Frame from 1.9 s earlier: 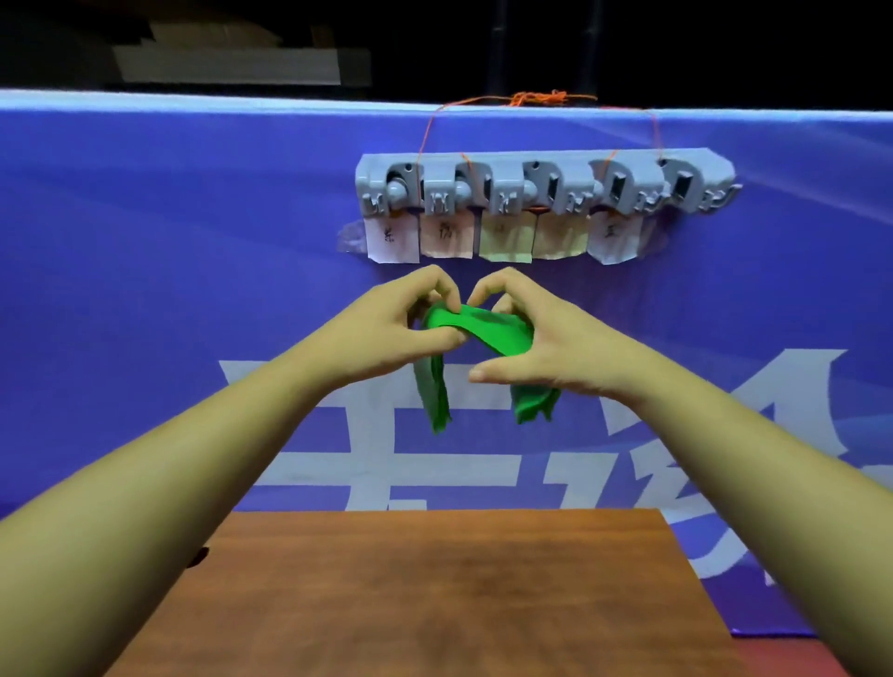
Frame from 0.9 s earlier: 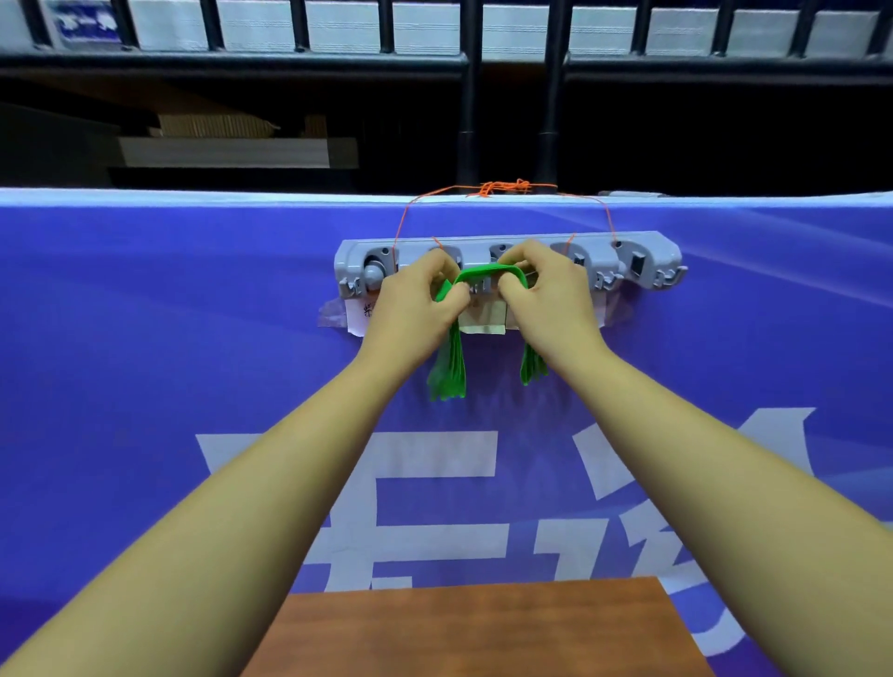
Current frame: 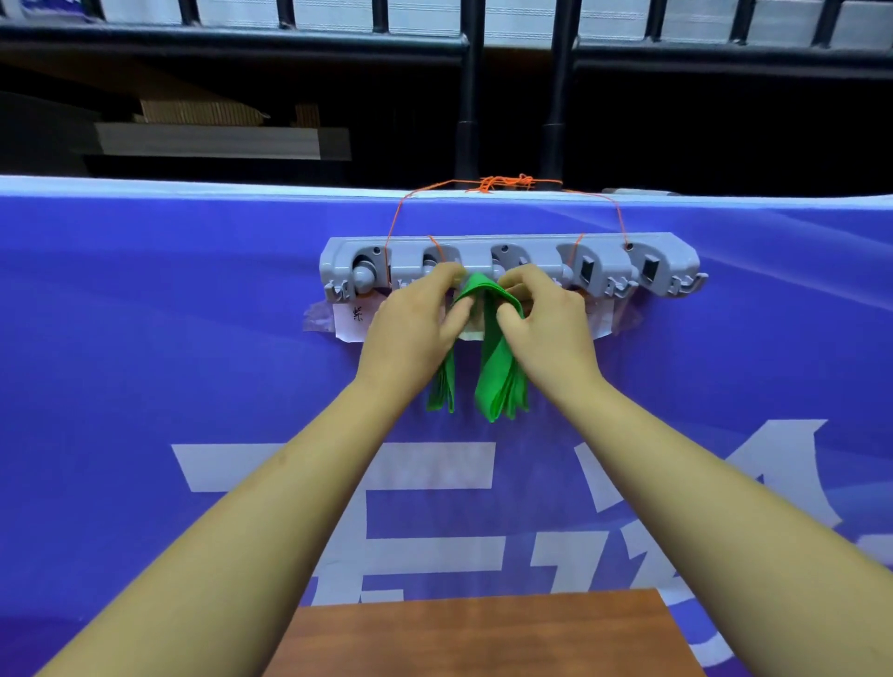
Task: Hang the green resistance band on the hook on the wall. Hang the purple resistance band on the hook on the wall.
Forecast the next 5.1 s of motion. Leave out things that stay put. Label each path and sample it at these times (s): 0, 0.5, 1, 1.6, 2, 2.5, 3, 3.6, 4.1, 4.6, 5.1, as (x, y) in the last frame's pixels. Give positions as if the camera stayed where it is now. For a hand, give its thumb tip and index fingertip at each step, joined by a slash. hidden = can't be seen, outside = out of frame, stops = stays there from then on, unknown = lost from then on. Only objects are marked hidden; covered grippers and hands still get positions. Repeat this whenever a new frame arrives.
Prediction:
green resistance bands: (488, 328) (499, 324) (483, 333) (485, 345) (473, 340) stops
left hand: (468, 302)/(465, 285) (455, 302)/(469, 284) (465, 312)/(476, 276) (472, 312)/(478, 281) (427, 394)/(431, 383) outside outside outside outside outside outside
right hand: (509, 308)/(498, 293) (505, 316)/(492, 301) (493, 309)/(486, 299) (498, 305)/(486, 293) (509, 400)/(513, 384) outside/(471, 673) outside outside outside outside outside

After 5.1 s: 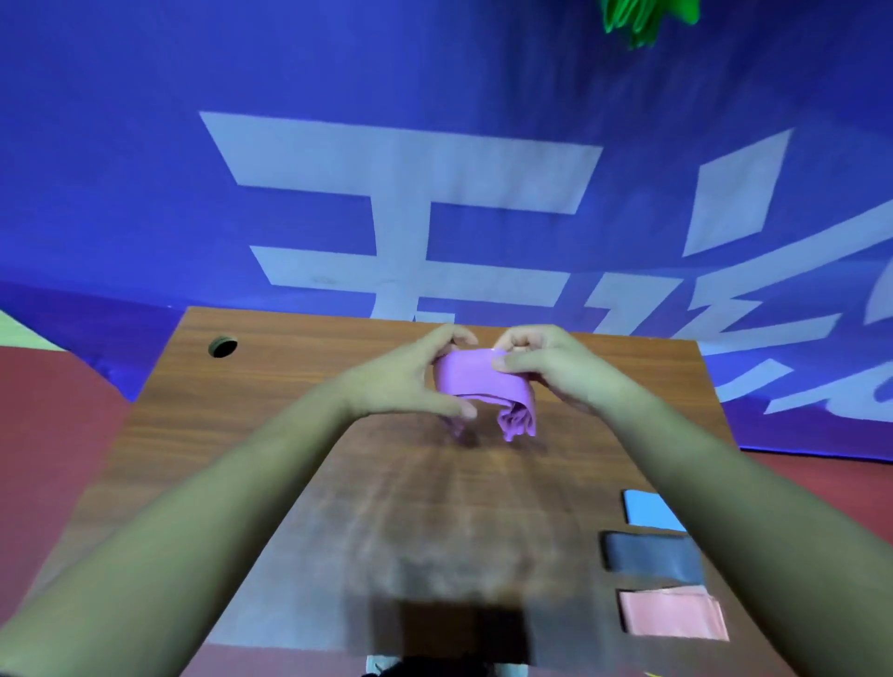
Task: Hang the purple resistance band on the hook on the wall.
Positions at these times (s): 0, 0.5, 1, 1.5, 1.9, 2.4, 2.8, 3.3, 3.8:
purple resistance bands: (484, 380) (535, 195) outside outside outside outside outside outside outside
left hand: (474, 412)/(475, 352) (499, 211)/(494, 179) (558, 55)/outside outside outside outside outside outside outside
right hand: (494, 368)/(496, 366) (532, 218)/(527, 150) outside outside outside outside outside outside outside

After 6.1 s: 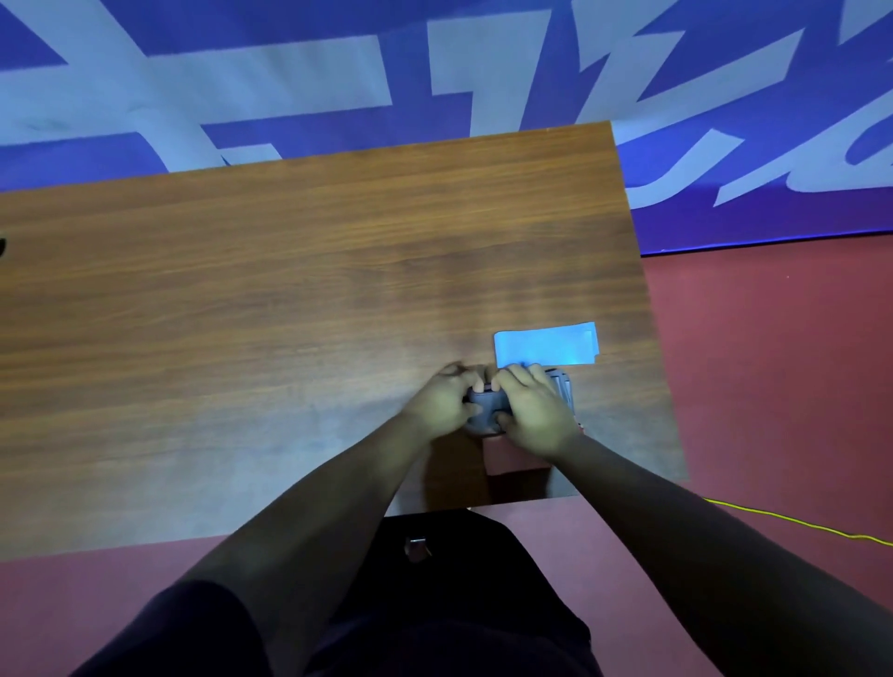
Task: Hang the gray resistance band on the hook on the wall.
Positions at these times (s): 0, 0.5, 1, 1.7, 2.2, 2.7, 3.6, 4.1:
gray resistance bands: (500, 409) (447, 390) (300, 164) hidden hidden hidden hidden hidden
right hand: (503, 419)/(498, 395) (454, 377)/(454, 377) (327, 148)/(334, 159) unknown

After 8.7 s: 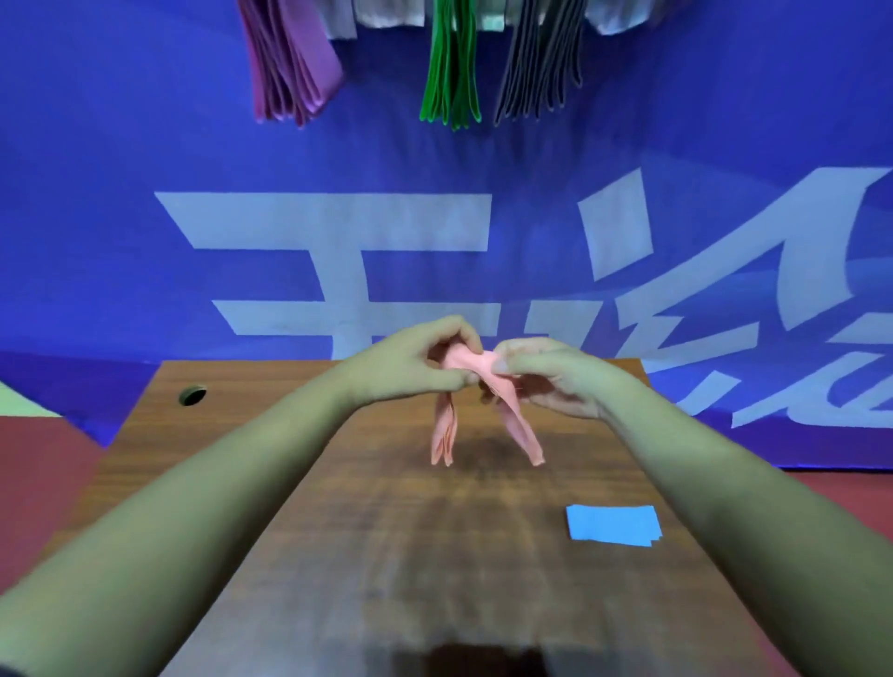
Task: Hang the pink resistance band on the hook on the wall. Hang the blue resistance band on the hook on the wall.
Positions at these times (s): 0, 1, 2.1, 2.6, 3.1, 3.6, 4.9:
pink resistance bands: (479, 368) (365, 4) outside (386, 31) (382, 34) (376, 28) hidden
left hand: (474, 378)/(480, 357) (304, 2)/outside outside outside outside outside (566, 497)/(559, 487)
right hand: (485, 356)/(485, 359) outside outside outside outside outside (613, 522)/(615, 503)

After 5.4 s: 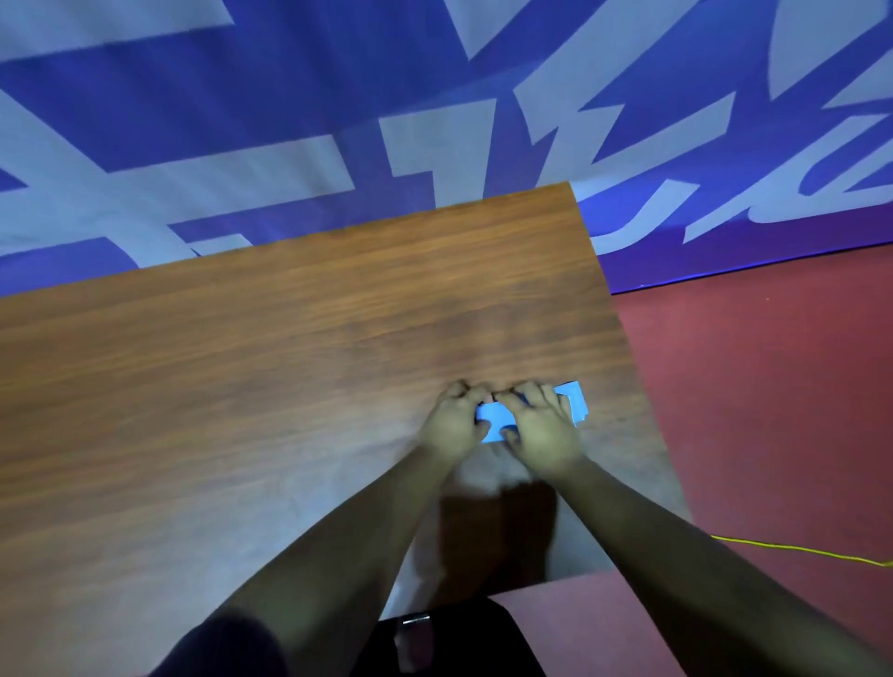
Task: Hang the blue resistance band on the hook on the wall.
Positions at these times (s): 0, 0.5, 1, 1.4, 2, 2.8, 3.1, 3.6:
blue resistance bands: (511, 416) (510, 424) (455, 410) (234, 265) hidden hidden hidden hidden
left hand: (483, 428)/(488, 403) (485, 433)/(491, 414) (449, 404)/(445, 387) (240, 316)/(193, 159) unknown
right hand: (508, 436)/(502, 401) (506, 431)/(501, 416) (469, 390)/(460, 394) (258, 175)/(250, 181) unknown

